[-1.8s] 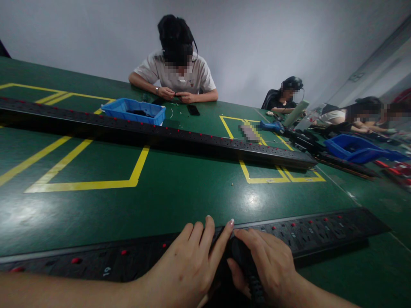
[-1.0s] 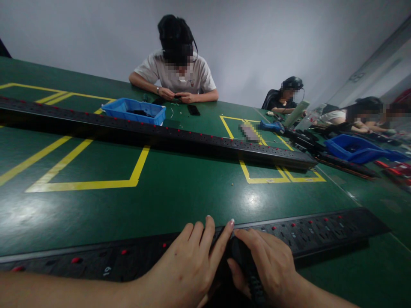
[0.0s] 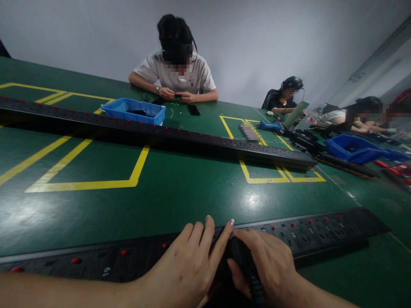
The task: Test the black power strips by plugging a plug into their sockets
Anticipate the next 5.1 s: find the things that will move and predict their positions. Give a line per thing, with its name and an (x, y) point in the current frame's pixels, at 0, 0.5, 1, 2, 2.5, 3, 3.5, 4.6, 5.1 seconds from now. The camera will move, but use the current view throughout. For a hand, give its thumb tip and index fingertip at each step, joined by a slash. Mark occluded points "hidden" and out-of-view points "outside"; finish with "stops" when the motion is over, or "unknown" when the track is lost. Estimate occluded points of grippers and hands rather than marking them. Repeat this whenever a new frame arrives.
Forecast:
black plug with cord: (241, 255) (242, 255) (242, 255) (242, 255) (242, 255) (242, 255) (242, 255) (244, 253) (271, 222)
right hand: (237, 256)/(234, 234) (237, 256)/(234, 234) (237, 256)/(234, 234) (236, 255)/(234, 233) (236, 255)/(235, 235) (237, 257)/(235, 234) (236, 256)/(234, 234) (233, 255)/(233, 234) (269, 218)/(262, 207)

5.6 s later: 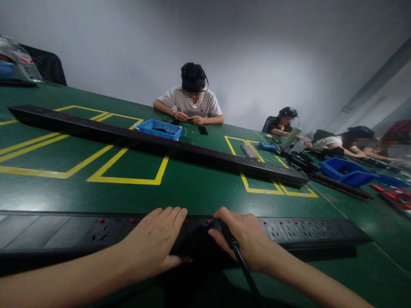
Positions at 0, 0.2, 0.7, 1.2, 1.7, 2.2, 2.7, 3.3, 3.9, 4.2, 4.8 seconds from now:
black plug with cord: (222, 228) (219, 217) (219, 235) (223, 234) (241, 229) (240, 224) (241, 226) stops
long black power strip: (198, 236) (197, 237) (197, 237) (202, 236) (216, 232) (219, 230) stops
left hand: (185, 253)/(186, 214) (189, 253)/(186, 216) (191, 252)/(186, 221) (202, 255)/(191, 223) (215, 252)/(232, 210) (208, 245)/(232, 214) (208, 256)/(231, 214) stops
right hand: (214, 228)/(216, 221) (209, 219)/(213, 215) (212, 230)/(215, 227) (219, 235)/(219, 226) (240, 229)/(236, 217) (241, 226)/(237, 215) (241, 229)/(238, 216) stops

